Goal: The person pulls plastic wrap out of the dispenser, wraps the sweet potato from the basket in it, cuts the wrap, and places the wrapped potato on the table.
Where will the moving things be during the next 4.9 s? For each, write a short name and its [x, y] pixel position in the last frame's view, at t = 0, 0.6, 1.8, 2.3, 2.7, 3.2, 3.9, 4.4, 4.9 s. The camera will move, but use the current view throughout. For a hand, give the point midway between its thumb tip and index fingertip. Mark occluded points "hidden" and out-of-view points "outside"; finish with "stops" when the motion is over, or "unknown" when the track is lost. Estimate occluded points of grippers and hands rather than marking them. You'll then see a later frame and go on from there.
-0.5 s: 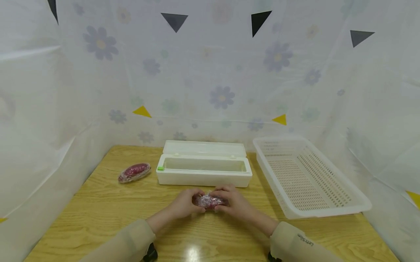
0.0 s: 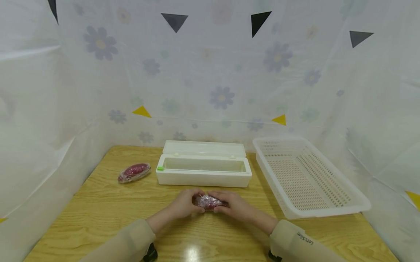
plastic-wrapped purple sweet potato: [209, 202] [209, 202] [214, 204] [213, 210] [214, 209] [210, 205] [173, 186] [148, 184] [137, 186]
left hand: [207, 204] [207, 204] [213, 200] [215, 207] [218, 207] [213, 203] [177, 188] [150, 185] [141, 186]
right hand: [212, 201] [212, 204] [226, 204] [226, 209] [220, 210] [217, 204] [236, 190] [242, 189] [243, 191]

